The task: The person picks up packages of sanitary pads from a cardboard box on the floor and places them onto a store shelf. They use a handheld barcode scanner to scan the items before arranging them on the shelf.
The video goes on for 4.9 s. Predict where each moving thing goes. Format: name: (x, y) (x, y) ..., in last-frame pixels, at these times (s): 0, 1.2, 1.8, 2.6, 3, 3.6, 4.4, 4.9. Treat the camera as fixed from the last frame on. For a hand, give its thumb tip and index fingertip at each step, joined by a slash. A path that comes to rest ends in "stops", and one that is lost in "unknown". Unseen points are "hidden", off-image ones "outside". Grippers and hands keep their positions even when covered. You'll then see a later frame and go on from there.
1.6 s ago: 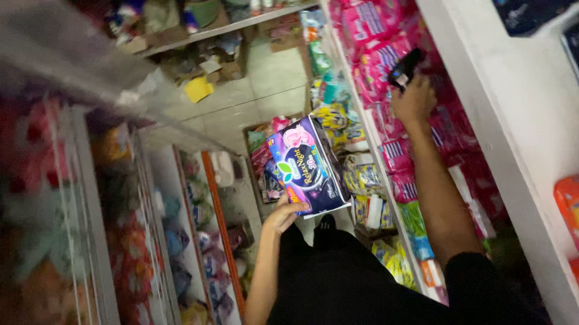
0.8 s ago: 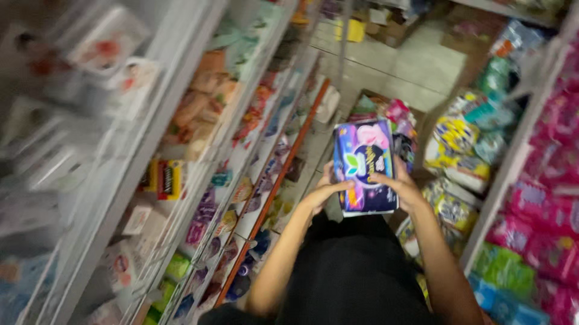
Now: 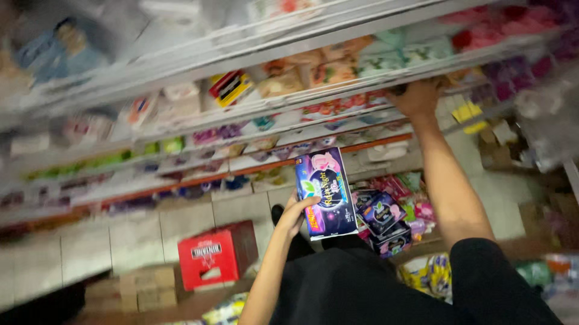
purple Relax Night pad pack (narrower): (326, 193) (225, 213) (175, 230) (194, 234) (174, 239) (183, 237) (182, 249) (166, 229)
grey checked wiping cloth: hidden (211, 193) (149, 250) (140, 213) (161, 242) (214, 222) (195, 187) (210, 224)
left hand: (318, 200)/(314, 184) (205, 213)/(219, 212) (159, 235)/(175, 229) (173, 237)/(187, 232) (153, 241)/(174, 234) (149, 241)/(177, 225) (168, 252)/(165, 228) (136, 235)/(156, 220)
right hand: (391, 89)/(416, 65) (229, 213)/(217, 204) (159, 273)/(144, 246) (149, 228)/(136, 212) (169, 255)/(155, 240) (214, 222)/(209, 225) (194, 199)/(200, 186) (210, 222)/(206, 218)

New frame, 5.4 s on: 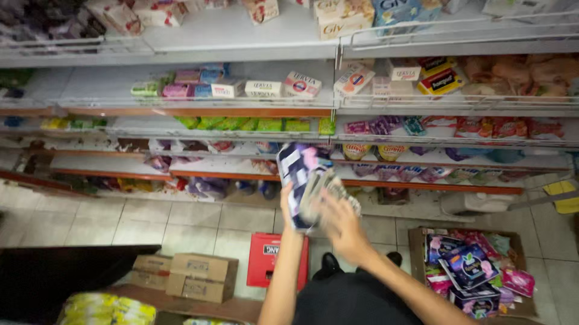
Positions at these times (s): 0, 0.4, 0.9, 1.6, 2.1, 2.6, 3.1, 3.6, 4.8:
purple Relax Night pad pack (narrower): (305, 183) (332, 214) (327, 212) (326, 186) (342, 196) (352, 215) (387, 199) (450, 213) (551, 227)
grey checked wiping cloth: (324, 194) (341, 174) (346, 179) (355, 220) (367, 188) (353, 163) hidden hidden hidden
left hand: (289, 184)/(312, 175) (311, 206)/(328, 198) (307, 207)/(327, 203) (326, 189)/(301, 165) (340, 201)/(318, 180) (347, 205)/(356, 198) (390, 196)/(375, 170) (457, 202)/(460, 199) (539, 209)/(544, 222)
right hand: (331, 229)/(322, 198) (333, 186)/(328, 165) (347, 199)/(339, 177) (357, 204)/(345, 201) (365, 192)/(350, 193) (363, 161)/(355, 156) (416, 192)/(404, 186) (478, 208)/(461, 204) outside/(567, 226)

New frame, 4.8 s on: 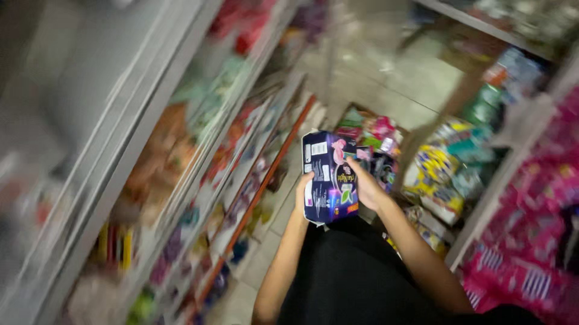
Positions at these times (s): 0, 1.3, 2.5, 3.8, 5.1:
purple Relax Night pad pack (narrower): (329, 177) (460, 186) (498, 277) outside hidden
black handheld barcode scanner: hidden outside outside outside (482, 209)
left hand: (311, 174)/(325, 171) (462, 187)/(457, 152) (432, 258)/(526, 263) outside (419, 179)/(428, 166)
right hand: (349, 159)/(335, 161) (560, 220)/outside (502, 324)/outside outside (450, 209)/(459, 208)

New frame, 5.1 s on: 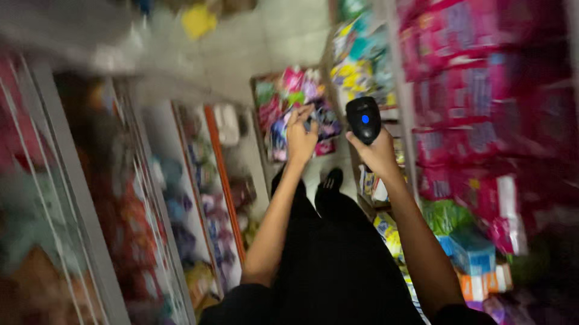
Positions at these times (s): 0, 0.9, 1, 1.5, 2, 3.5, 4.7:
purple Relax Night pad pack (wider): (312, 125) (293, 132) (292, 133) (294, 132) (290, 133) (327, 143) (230, 250)
black handheld barcode scanner: (364, 119) (330, 145) (326, 142) (318, 128) (340, 134) (498, 69) hidden
left hand: (313, 123)/(312, 107) (307, 131)/(277, 133) (306, 134)/(277, 135) (297, 140)/(283, 143) (281, 149)/(277, 135) (289, 155)/(297, 131) (221, 276)/(212, 265)
right hand: (348, 134)/(356, 127) (326, 157)/(332, 153) (322, 154)/(330, 154) (313, 140)/(315, 136) (327, 143)/(328, 139) (368, 121)/(371, 102) (131, 125)/(137, 115)

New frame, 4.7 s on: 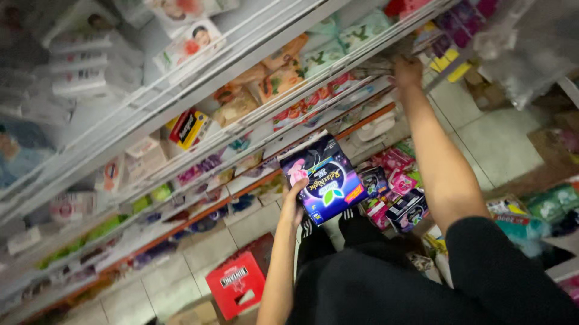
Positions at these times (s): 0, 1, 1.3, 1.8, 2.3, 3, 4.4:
purple Relax Night pad pack (wider): (323, 178) (284, 219) (235, 254) (230, 242) (224, 252) (252, 251) (218, 290)
grey checked wiping cloth: (384, 67) (281, 199) (235, 231) (215, 243) (206, 290) (225, 256) (220, 255)
left hand: (304, 180)/(298, 166) (264, 226)/(264, 206) (222, 251)/(229, 222) (207, 257)/(222, 237) (196, 262)/(220, 237) (227, 247)/(242, 232) (201, 277)/(206, 256)
right hand: (395, 52)/(401, 52) (279, 226)/(275, 189) (240, 263)/(231, 235) (234, 260)/(219, 244) (211, 275)/(209, 236) (224, 276)/(223, 243) (226, 273)/(217, 246)

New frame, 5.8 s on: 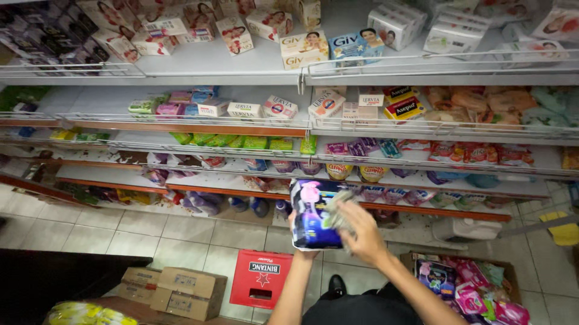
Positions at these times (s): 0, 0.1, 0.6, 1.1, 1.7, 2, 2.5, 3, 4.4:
purple Relax Night pad pack (wider): (319, 215) (328, 216) (328, 214) (342, 219) (349, 217) (347, 223) (354, 214) (334, 201) (384, 222)
grey checked wiping cloth: (337, 211) (347, 197) (349, 200) (376, 208) (360, 271) (373, 269) (391, 207) (366, 208) (471, 238)
left hand: (304, 212)/(314, 209) (304, 212)/(316, 209) (309, 206)/(321, 199) (323, 213)/(337, 201) (342, 213)/(329, 194) (324, 215)/(338, 212) (351, 213)/(332, 191) (323, 210)/(304, 188) (365, 211)/(377, 207)
right hand: (339, 232)/(339, 206) (341, 212)/(346, 190) (346, 217)/(350, 195) (371, 196)/(359, 200) (370, 244)/(353, 246) (384, 239)/(369, 238) (390, 210)/(376, 212) (368, 202)/(350, 201) (489, 236)/(481, 226)

